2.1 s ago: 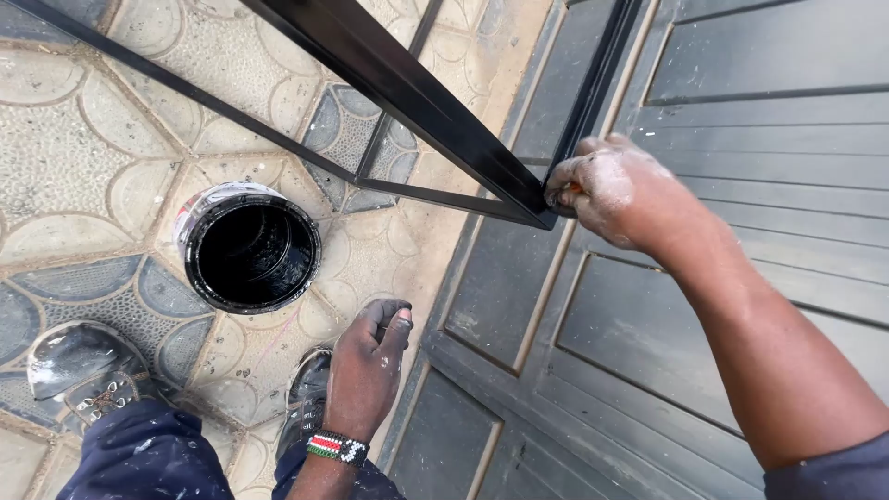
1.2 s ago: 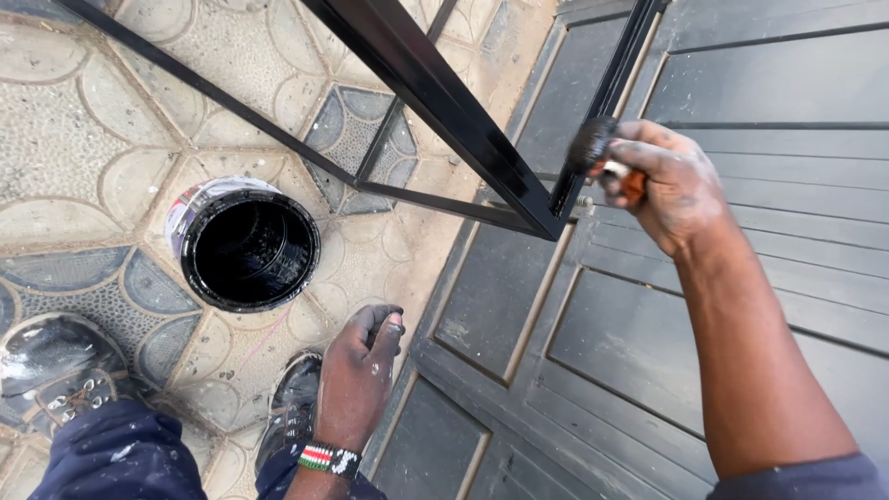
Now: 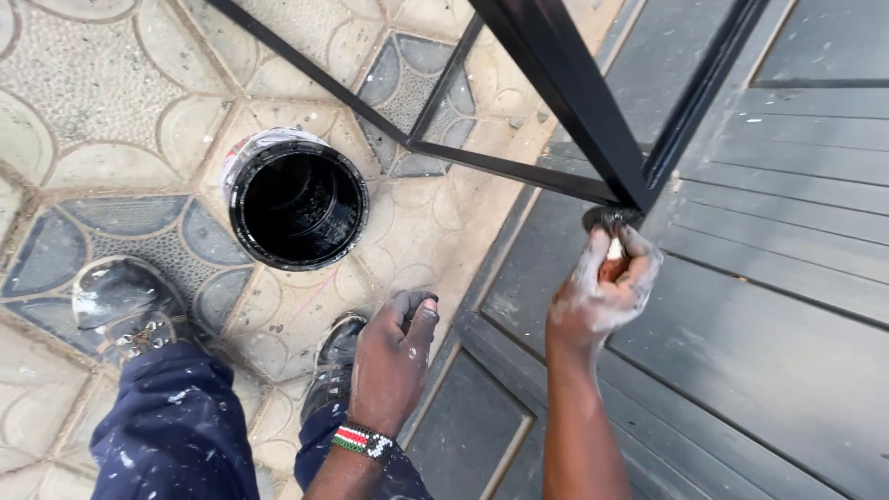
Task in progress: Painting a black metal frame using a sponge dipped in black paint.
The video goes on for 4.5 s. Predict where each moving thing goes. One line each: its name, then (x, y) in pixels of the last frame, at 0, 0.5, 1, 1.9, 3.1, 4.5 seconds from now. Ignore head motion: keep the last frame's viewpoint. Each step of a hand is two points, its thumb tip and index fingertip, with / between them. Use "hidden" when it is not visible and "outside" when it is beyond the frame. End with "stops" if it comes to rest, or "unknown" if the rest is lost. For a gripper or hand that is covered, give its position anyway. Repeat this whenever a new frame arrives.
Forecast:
black-soaked paint sponge with orange grip: (613, 236) (489, 178) (408, 158) (541, 197) (578, 233) (568, 192)
left hand: (428, 303)/(437, 308) (412, 291)/(409, 295) (429, 155)/(413, 152) (457, 188)/(448, 182) (418, 179)/(420, 144) outside
right hand: (609, 236)/(617, 237) (483, 174)/(489, 181) (407, 150)/(411, 157) (540, 197)/(547, 186) (571, 220)/(578, 234) (563, 184)/(575, 201)

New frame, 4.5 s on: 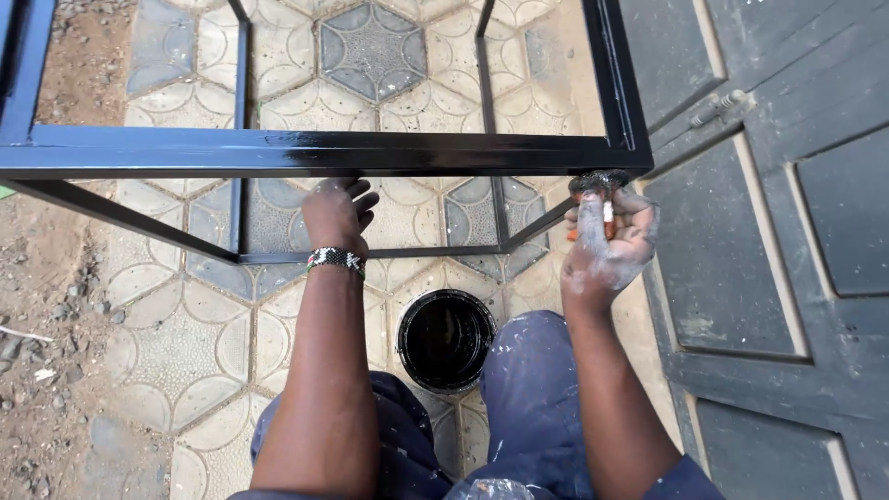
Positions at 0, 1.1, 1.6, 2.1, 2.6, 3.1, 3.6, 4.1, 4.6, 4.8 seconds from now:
black-soaked paint sponge with orange grip: (597, 199) (92, 174) (152, 258) (430, 263) (452, 339) (465, 326) (457, 338) (445, 361) stops
left hand: (352, 173)/(359, 169) outside outside/(20, 289) (128, 220)/(147, 205) (340, 317)/(340, 312) (434, 412)/(431, 403) (434, 413)/(438, 403) (450, 430)/(455, 421) (451, 438)/(458, 431) (450, 438)/(456, 431)
right hand: (587, 197)/(610, 199) (77, 201)/(83, 166) (133, 274)/(149, 260) (429, 265)/(424, 255) (452, 351)/(449, 330) (464, 335)/(462, 323) (458, 332)/(458, 331) (439, 359)/(452, 342) (440, 351)/(437, 346) (445, 349)/(439, 350)

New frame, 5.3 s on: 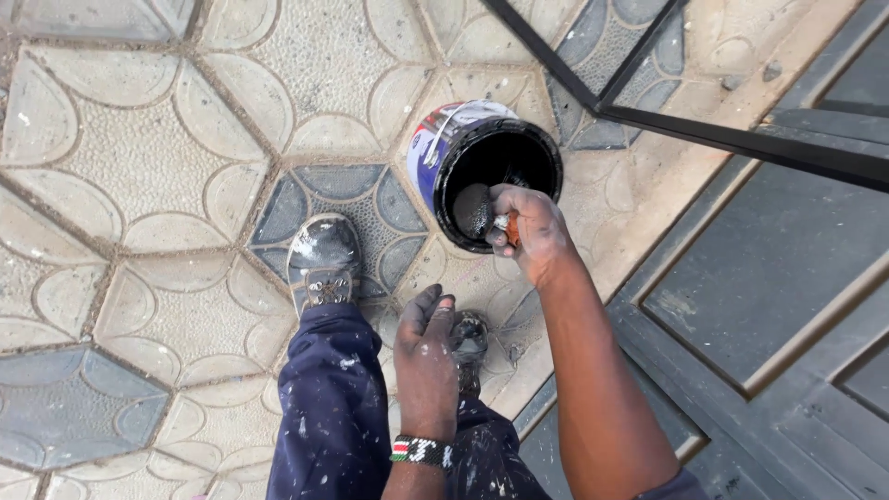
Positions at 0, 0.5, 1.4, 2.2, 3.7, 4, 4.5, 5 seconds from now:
black-soaked paint sponge with orange grip: (483, 214) (562, 161) (462, 125) (463, 10) outside outside (522, 58) (582, 146)
blue and white paint bucket: (486, 175) (485, 177) (200, 72) stops
left hand: (446, 303)/(443, 287) (467, 205)/(428, 196) (386, 32)/(350, 25) (426, 78)/(417, 71) outside outside (466, 32)/(474, 11) (541, 73)/(535, 64)
right hand: (496, 210)/(503, 210) (569, 172)/(571, 155) (464, 120)/(461, 108) (458, 20)/(466, 17) outside outside (572, 71)/(573, 73) (583, 152)/(588, 135)

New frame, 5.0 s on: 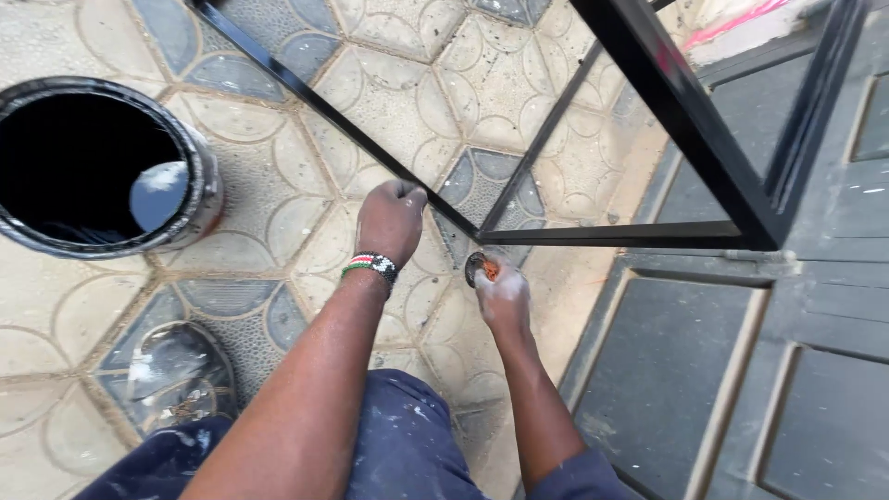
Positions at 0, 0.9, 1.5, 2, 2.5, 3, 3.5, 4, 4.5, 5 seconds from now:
black-soaked paint sponge with orange grip: (481, 268) (524, 214) (506, 197) (491, 182) (487, 198) (404, 198) (476, 270) (475, 243) (376, 160) (314, 109)
left hand: (423, 194)/(422, 194) (428, 184)/(435, 182) (417, 178)/(422, 184) (450, 193)/(454, 201) (394, 182)/(399, 186) (354, 189)/(360, 190) (399, 208)/(405, 211) (339, 201)/(348, 200) (320, 197)/(331, 198) (235, 142)/(271, 152)
right hand: (481, 271)/(484, 260) (533, 224)/(538, 224) (500, 223)/(505, 231) (506, 196)/(512, 204) (498, 192)/(496, 191) (397, 192)/(403, 193) (477, 272)/(482, 270) (477, 244)/(480, 246) (373, 156)/(385, 158) (307, 110)/(312, 99)

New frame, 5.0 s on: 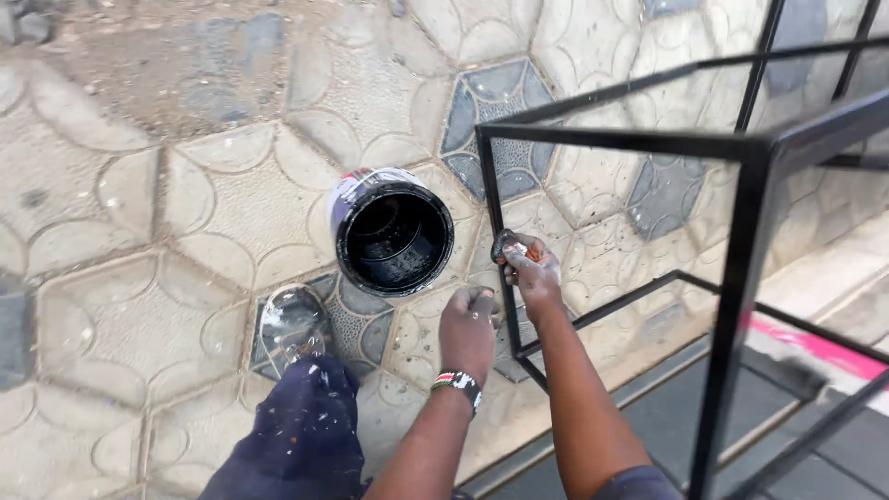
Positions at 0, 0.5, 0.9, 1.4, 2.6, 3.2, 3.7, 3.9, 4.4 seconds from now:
black-soaked paint sponge with orange grip: (510, 249) (517, 165) (503, 180) (413, 212) (405, 240) (399, 232) (435, 214) (418, 219) (376, 86)
blue and white paint bucket: (390, 232) (390, 232) (390, 232) (390, 232) (390, 232) (390, 232) (399, 212) (400, 205) (358, 70)
left hand: (491, 296)/(496, 300) (495, 251)/(501, 249) (482, 224)/(491, 220) (342, 268)/(341, 258) (361, 284)/(371, 275) (352, 286)/(369, 272) (338, 252)/(350, 257) (340, 239)/(344, 243) (242, 82)/(272, 84)
right hand: (507, 249)/(512, 240) (508, 168)/(515, 164) (502, 184)/(509, 187) (408, 220)/(418, 228) (405, 226)/(411, 224) (396, 224)/(394, 223) (429, 214)/(427, 211) (416, 218)/(408, 219) (386, 72)/(381, 74)

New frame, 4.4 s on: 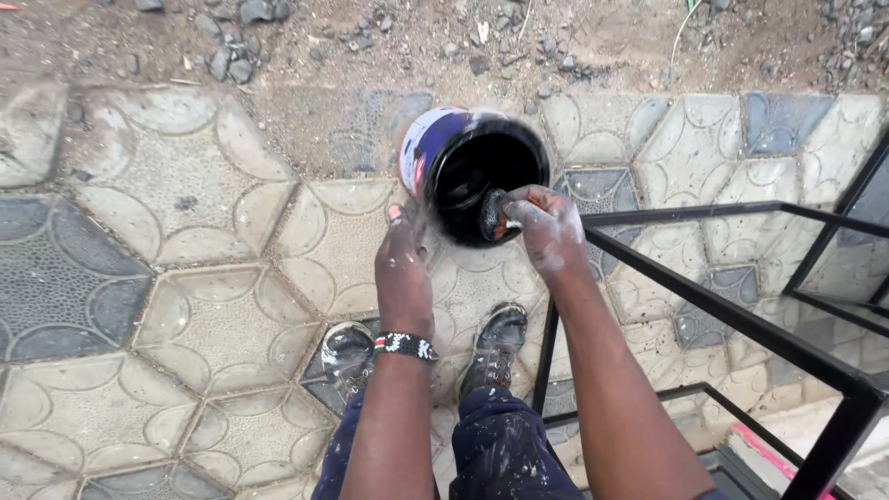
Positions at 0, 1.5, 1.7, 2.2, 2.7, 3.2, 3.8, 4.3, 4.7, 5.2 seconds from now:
black-soaked paint sponge with orange grip: (496, 214) (881, 348) (728, 268) (834, 334) (582, 206) (754, 280) (599, 230) (759, 333) (800, 377) (785, 311)
left hand: (403, 214)/(414, 200) (692, 246)/(697, 255) (672, 235)/(671, 244) (676, 199)/(652, 235) (588, 204)/(592, 223) (590, 201)/(592, 204) (603, 189)/(602, 217) (653, 159)/(654, 180) (652, 158)/(649, 179) (616, 167)/(621, 186)
right hand: (508, 207)/(502, 205) outside/(877, 356) (716, 271)/(733, 272) (862, 342)/(835, 351) (590, 208)/(575, 205) (760, 280)/(752, 287) (603, 224)/(596, 230) (757, 329)/(773, 324) (791, 360)/(823, 388) (780, 320)/(773, 325)

